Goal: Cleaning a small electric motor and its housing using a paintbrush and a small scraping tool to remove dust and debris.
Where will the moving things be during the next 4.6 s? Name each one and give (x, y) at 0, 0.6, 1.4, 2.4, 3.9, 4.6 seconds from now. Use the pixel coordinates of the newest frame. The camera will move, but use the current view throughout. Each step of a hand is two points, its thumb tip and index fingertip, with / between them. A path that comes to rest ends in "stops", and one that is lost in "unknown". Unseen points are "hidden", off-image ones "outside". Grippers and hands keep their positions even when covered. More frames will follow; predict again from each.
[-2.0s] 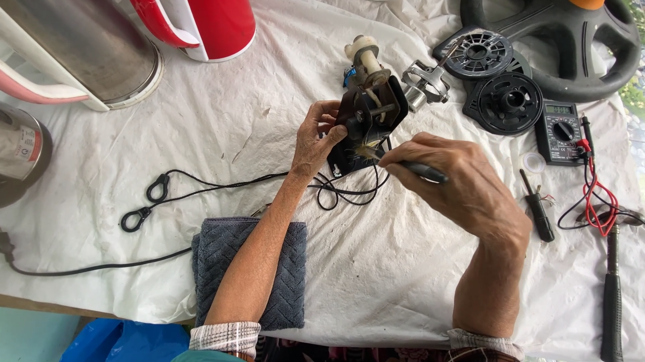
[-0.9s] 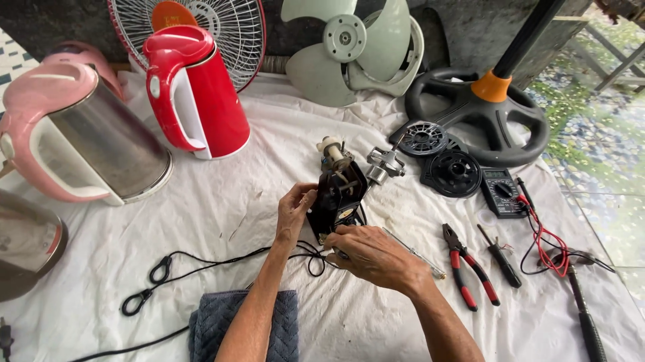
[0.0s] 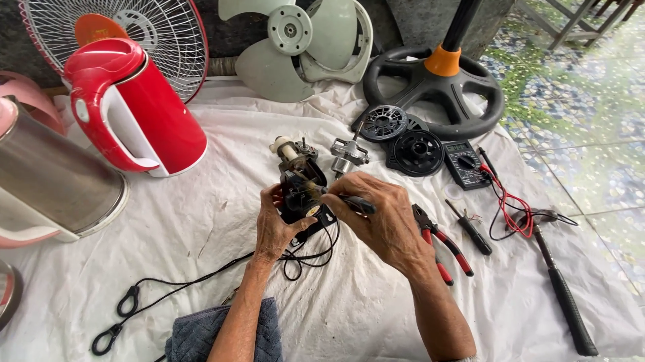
paintbrush with dark handle: (341, 200) (340, 200) (352, 171) (335, 178) stops
right hand: (323, 197)/(327, 201) (324, 201)/(327, 202) (338, 170)/(337, 168) (332, 177)/(326, 177) (336, 175)/(335, 178) (333, 170)/(333, 177)

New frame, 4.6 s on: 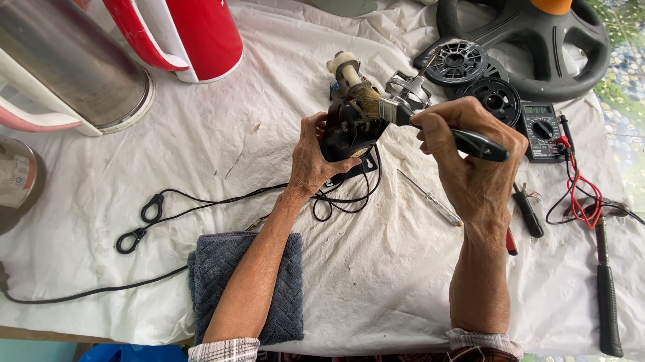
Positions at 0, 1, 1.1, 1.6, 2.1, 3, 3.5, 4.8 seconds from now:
paintbrush with dark handle: (425, 124) (395, 137) (403, 144) (413, 114) (424, 136) (421, 138) (422, 138) (392, 161)
right hand: (426, 111)/(420, 120) (401, 165)/(373, 150) (410, 178)/(382, 152) (404, 126)/(406, 112) (427, 134)/(414, 135) (421, 146)/(412, 144) (413, 137)/(406, 139) (380, 173)/(372, 165)

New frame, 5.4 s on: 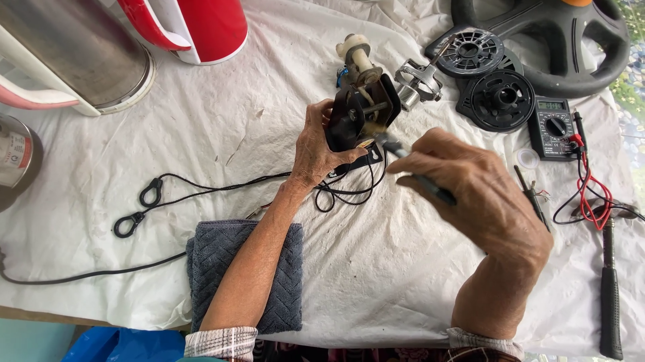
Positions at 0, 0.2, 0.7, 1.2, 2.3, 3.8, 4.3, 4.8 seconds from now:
paintbrush with dark handle: (406, 161) (414, 159) (414, 154) (391, 167) (393, 163) (443, 142) (417, 140) (399, 148)
left hand: (366, 152)/(334, 106) (365, 154)/(335, 105) (364, 153)/(335, 104) (357, 141)/(336, 105) stops
right hand: (399, 182)/(389, 172) (404, 175)/(395, 165) (402, 161)/(394, 157) (382, 179)/(376, 179) (387, 176)/(379, 171) (439, 136)/(427, 147) (409, 147)/(403, 145) (401, 175)/(383, 160)

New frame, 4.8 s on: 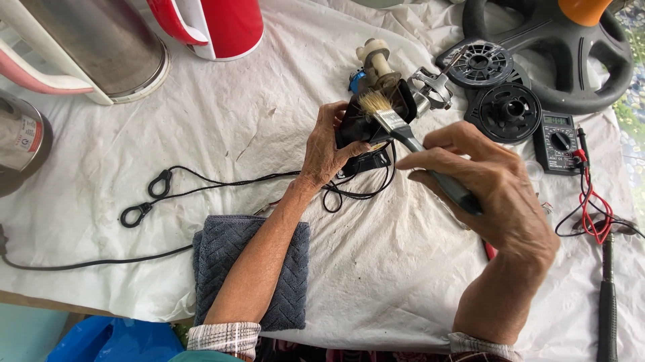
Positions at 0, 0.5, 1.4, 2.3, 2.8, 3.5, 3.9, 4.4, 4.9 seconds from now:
paintbrush with dark handle: (418, 151) (415, 115) (422, 138) (439, 127) (477, 121) (474, 129) (439, 138) (403, 158) (429, 159)
right hand: (417, 178)/(402, 161) (410, 148)/(395, 123) (445, 185)/(398, 148) (425, 151)/(414, 133) (466, 118)/(456, 123) (478, 123)/(457, 133) (437, 139)/(428, 142) (394, 159)/(389, 166) (417, 160)/(412, 161)

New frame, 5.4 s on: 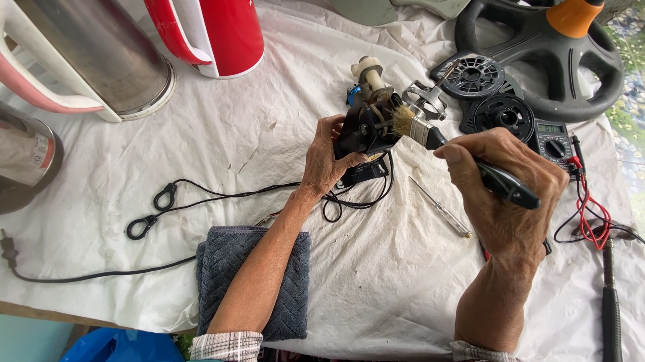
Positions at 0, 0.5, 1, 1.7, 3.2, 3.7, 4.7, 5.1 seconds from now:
paintbrush with dark handle: (459, 156) (443, 154) (429, 160) (408, 163) (421, 161) (422, 159) (414, 164) (414, 161)
right hand: (451, 139)/(445, 156) (435, 142)/(435, 156) (417, 151)/(419, 164) (392, 173)/(388, 167) (404, 162)/(400, 162) (407, 157)/(407, 162) (399, 165)/(399, 170) (398, 162)/(399, 166)

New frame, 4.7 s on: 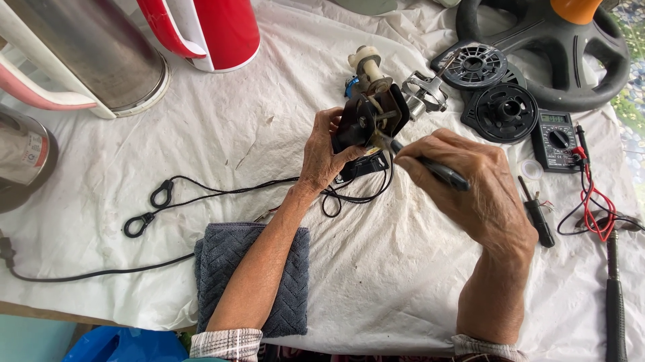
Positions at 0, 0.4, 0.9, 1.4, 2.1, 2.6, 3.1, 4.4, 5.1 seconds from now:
paintbrush with dark handle: (413, 157) (413, 154) (427, 155) (426, 147) (434, 126) (430, 131) (446, 143) (438, 129) (437, 126)
right hand: (397, 159)/(398, 164) (397, 155)/(398, 159) (410, 149)/(411, 156) (407, 135)/(415, 153) (419, 112)/(425, 120) (412, 121)/(423, 129) (437, 114)/(445, 145) (435, 115)/(436, 132) (429, 111)/(427, 126)

